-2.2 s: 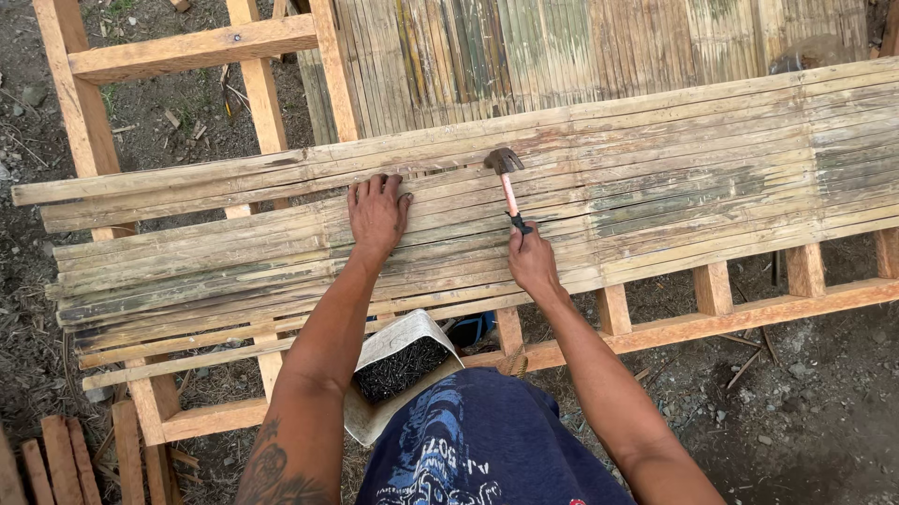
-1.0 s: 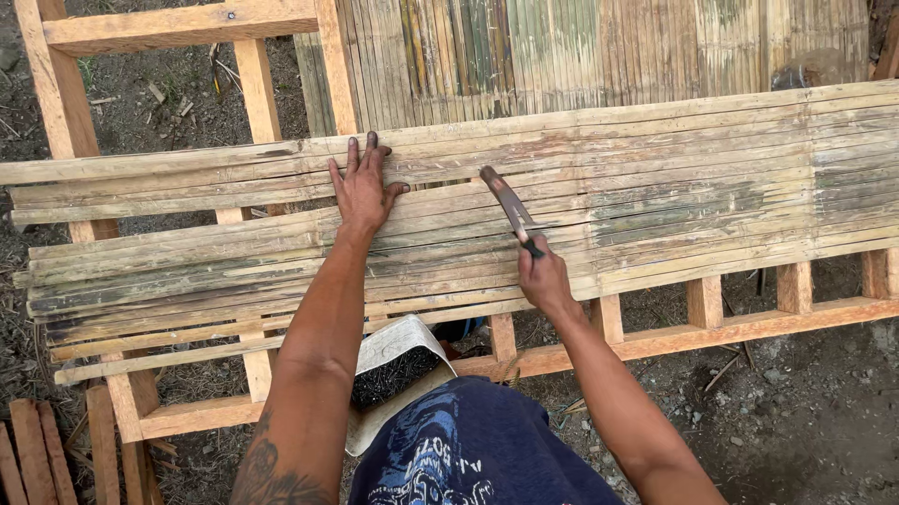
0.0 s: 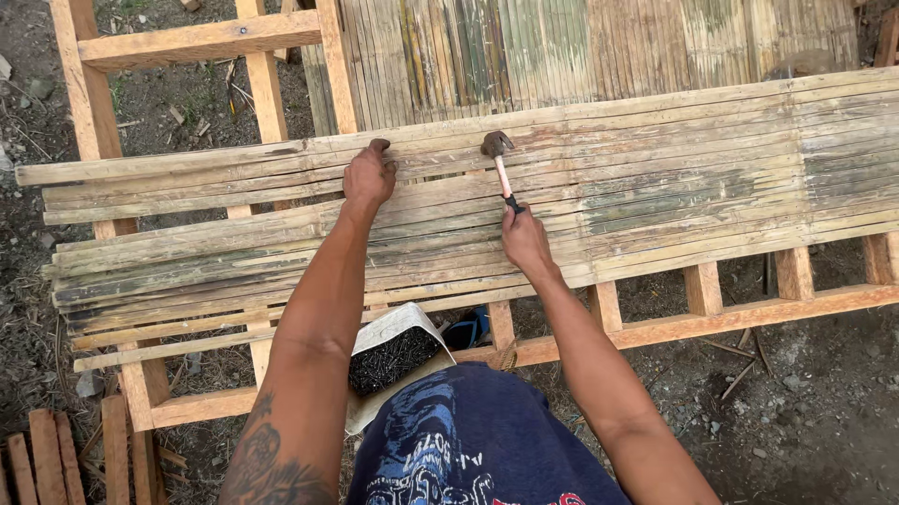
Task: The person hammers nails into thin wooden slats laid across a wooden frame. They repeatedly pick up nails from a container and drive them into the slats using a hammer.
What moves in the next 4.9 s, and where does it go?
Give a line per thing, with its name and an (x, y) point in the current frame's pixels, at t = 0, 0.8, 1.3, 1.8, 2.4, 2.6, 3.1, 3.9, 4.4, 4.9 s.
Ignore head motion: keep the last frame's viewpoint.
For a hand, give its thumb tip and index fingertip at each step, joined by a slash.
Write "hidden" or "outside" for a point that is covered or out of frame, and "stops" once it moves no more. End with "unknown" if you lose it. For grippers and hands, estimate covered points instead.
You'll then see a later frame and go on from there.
claw hammer with pink handle and black grip: (503, 173) (458, 221) (425, 218) (416, 190) (455, 233) (399, 168) (416, 171) (437, 226) (377, 229) (381, 238)
thin bamboo sliver: hidden hidden hidden hidden hidden hidden hidden (364, 237) (340, 241) (295, 237)
small nail: hidden hidden (357, 199) (381, 172) hidden hidden hidden hidden hidden hidden
left hand: (395, 165)/(386, 139) (396, 370)/(400, 356) (359, 201)/(358, 194) (383, 179)/(379, 171) (372, 190)/(355, 155) (371, 193)/(355, 158) (373, 191)/(355, 156) (367, 218)/(365, 213) (359, 269)/(361, 238) (273, 225)/(295, 230)
right hand: (510, 206)/(518, 212) (466, 257)/(478, 260) (437, 255)/(448, 257) (418, 224)/(427, 230) (440, 247)/(439, 241) (419, 205)/(430, 213) (427, 218)/(434, 222) (449, 265)/(456, 275) (386, 274)/(398, 265) (390, 286)/(398, 281)

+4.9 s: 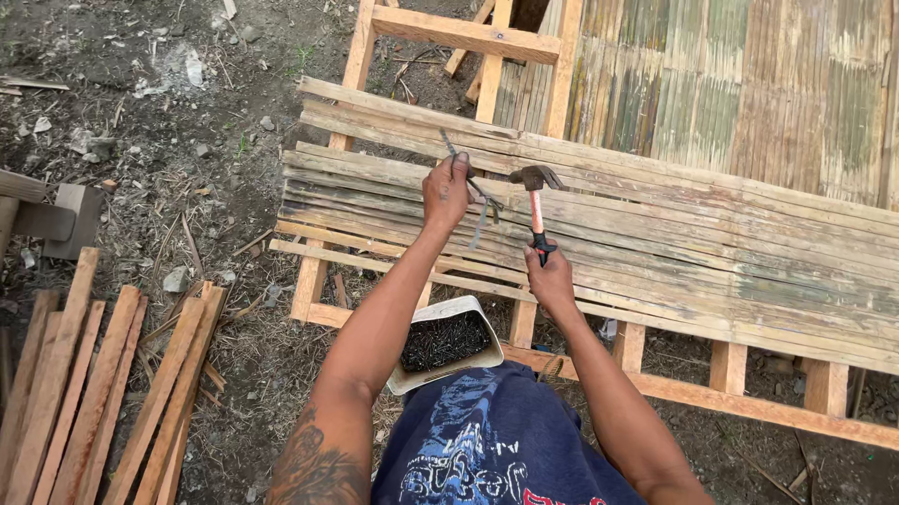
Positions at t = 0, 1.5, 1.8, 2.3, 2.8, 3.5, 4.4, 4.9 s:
claw hammer with pink handle and black grip: (537, 209) (464, 245) (469, 234) (518, 233) (503, 196) (478, 168) (492, 192) (473, 174)
small nail: hidden hidden hidden (451, 186) (444, 146) (445, 158) hidden hidden
left hand: (464, 161)/(468, 176) (445, 357)/(445, 348) (466, 352)/(458, 339) (454, 192)/(456, 183) (444, 150)/(443, 143) (444, 161)/(442, 153) (428, 159)/(438, 130) (427, 162)/(433, 115)
right hand: (527, 252)/(531, 252) (476, 282)/(485, 284) (477, 274)/(483, 275) (514, 272)/(520, 270) (507, 233)/(509, 237) (481, 195)/(484, 194) (478, 206)/(484, 203) (484, 210)/(492, 213)

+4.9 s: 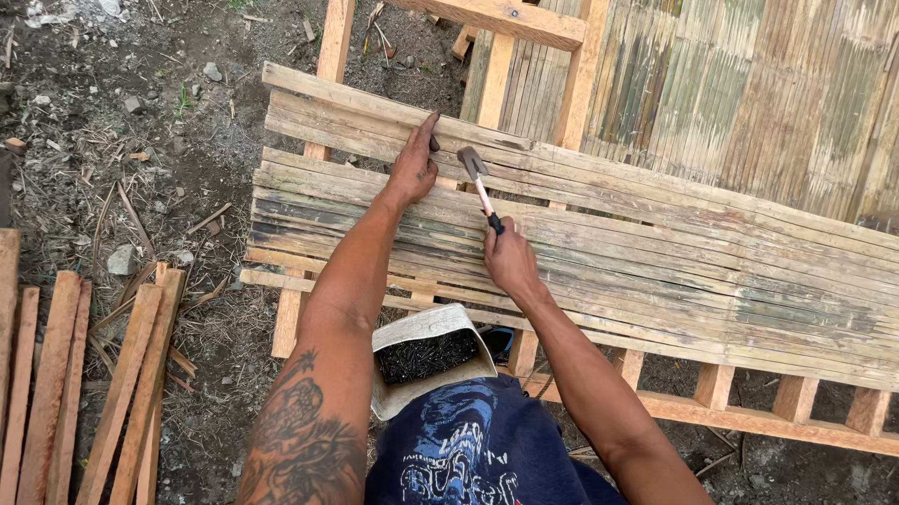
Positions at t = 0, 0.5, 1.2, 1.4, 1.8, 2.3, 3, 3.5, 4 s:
claw hammer with pink handle and black grip: (482, 188) (484, 209) (482, 204) (471, 202) (419, 138) (383, 119) (359, 131) (350, 146) (374, 153)
small nail: hidden hidden hidden (439, 265) (318, 131) (331, 127) (333, 129) hidden hidden
left hand: (428, 167)/(435, 115) (461, 365)/(469, 358) (465, 370)/(468, 355) (438, 271)/(439, 255) (318, 135)/(314, 127) (333, 132)/(328, 125) (334, 134)/(327, 128) (304, 136)/(304, 107) (303, 139)/(295, 97)
right hand: (495, 231)/(502, 231) (493, 243)/(501, 241) (489, 243)/(499, 242) (481, 239)/(490, 239) (441, 190)/(442, 193) (408, 164)/(413, 169) (379, 177)/(388, 174) (375, 169)/(384, 171) (396, 187)/(410, 188)

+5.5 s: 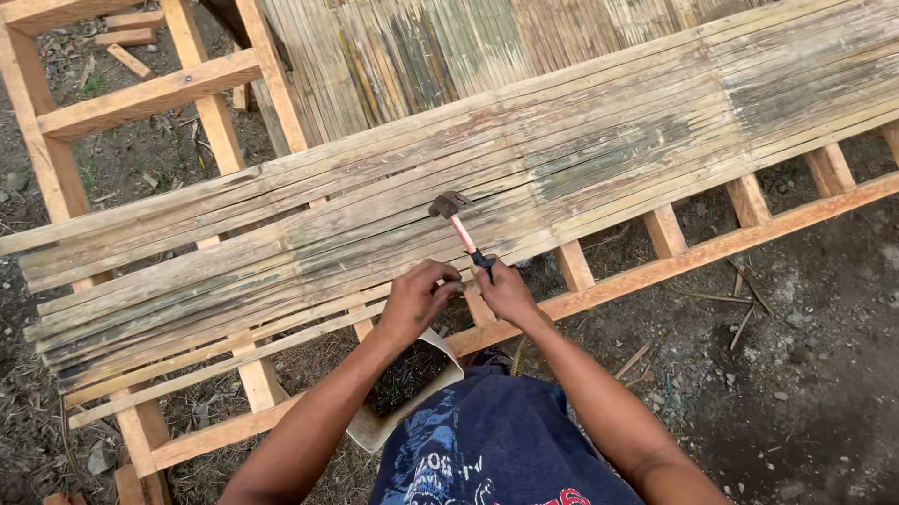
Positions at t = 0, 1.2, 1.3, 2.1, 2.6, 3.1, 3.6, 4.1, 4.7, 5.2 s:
claw hammer with pink handle and black grip: (462, 231) (562, 160) (548, 163) (557, 167) (553, 139) (560, 140) (549, 178) (532, 187) (487, 183) (470, 160)
small nail: (447, 282) (511, 146) (512, 146) hidden hidden hidden hidden hidden hidden hidden
small nail: hidden hidden hidden hidden hidden hidden hidden (493, 254) (431, 158) (432, 148)
left hand: (458, 287)/(456, 276) (512, 150)/(511, 146) (513, 151)/(510, 147) (498, 149)/(479, 117) (492, 150)/(476, 115) (490, 227)/(486, 223) (464, 333)/(471, 326) (496, 261)/(488, 253) (434, 160)/(431, 153) (430, 161)/(432, 144)
right hand: (476, 268)/(483, 267) (561, 192)/(562, 198) (552, 187)/(557, 188) (555, 189)/(559, 187) (559, 175)/(562, 181) (559, 182)/(563, 187) (551, 208)/(554, 212) (535, 222)/(538, 226) (502, 216)/(510, 223) (487, 196)/(494, 199)

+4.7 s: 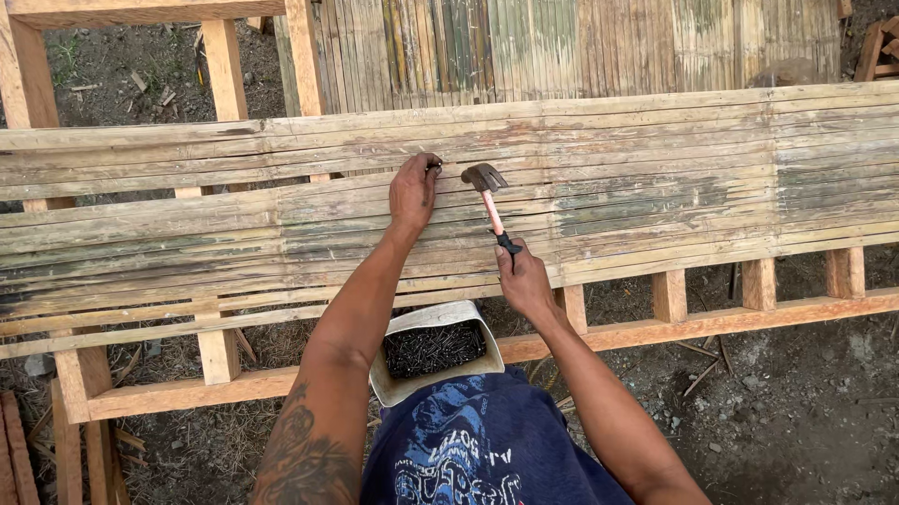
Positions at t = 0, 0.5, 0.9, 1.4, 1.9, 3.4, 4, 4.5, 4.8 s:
claw hammer with pink handle and black grip: (492, 209) (478, 187) (476, 199) (453, 227) (473, 222) (466, 201) (414, 226) stops
left hand: (438, 169)/(437, 161) (434, 170)/(440, 151) (381, 188)/(375, 168) (348, 193)/(332, 170) (339, 193)/(330, 168) (336, 193)/(322, 179) (355, 379)/(370, 372) (354, 378)/(367, 366) (351, 323)/(357, 319)
right hand: (499, 249)/(506, 257) (488, 232)/(495, 235) (483, 235)/(491, 245) (455, 266)/(462, 273) (464, 256)/(470, 265) (465, 237)/(476, 239) (418, 263)/(430, 263) stops

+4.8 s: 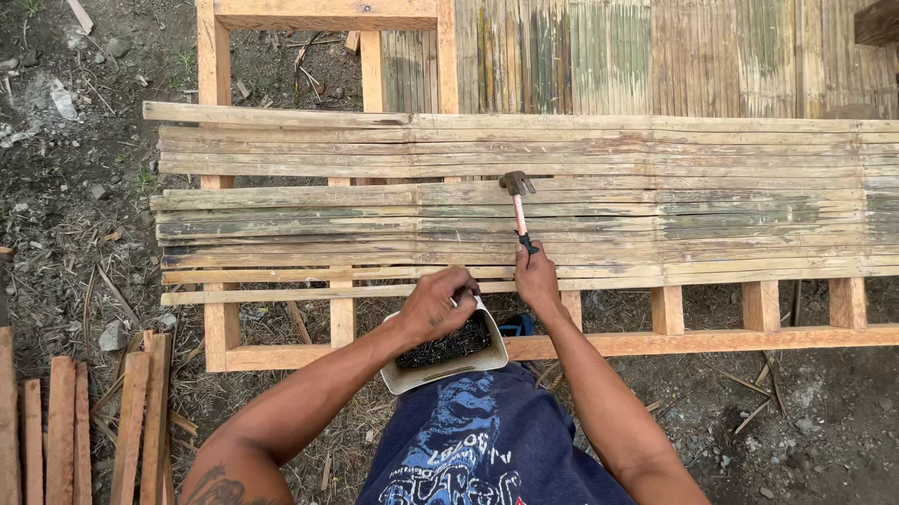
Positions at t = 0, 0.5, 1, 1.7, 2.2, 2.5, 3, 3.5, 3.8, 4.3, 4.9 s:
claw hammer with pink handle and black grip: (520, 212) (500, 192) (493, 182) (518, 171) (497, 195) (497, 185) (489, 193) (491, 200) (477, 193) (423, 191) (384, 162)
small nail: (471, 293) (459, 162) hidden hidden hidden hidden hidden hidden hidden hidden hidden
small nail: hidden hidden hidden hidden hidden hidden hidden hidden hidden (368, 213) (351, 160)
left hand: (468, 293)/(473, 291) (460, 166)/(459, 159) (446, 177)/(448, 151) (440, 174)/(438, 147) (442, 176)/(438, 148) (427, 169)/(432, 145) (475, 339)/(478, 330) (458, 344)/(458, 335) (441, 352)/(447, 345) (364, 215)/(371, 207) (356, 169)/(353, 162)
right hand: (520, 245)/(524, 250) (506, 230)/(511, 236) (499, 212)/(505, 220) (511, 210)/(512, 212) (499, 216)/(504, 217) (498, 212)/(504, 208) (501, 225)/(508, 225) (499, 228)/(507, 230) (482, 224)/(488, 231) (433, 225)/(441, 236) (401, 200)/(410, 205)

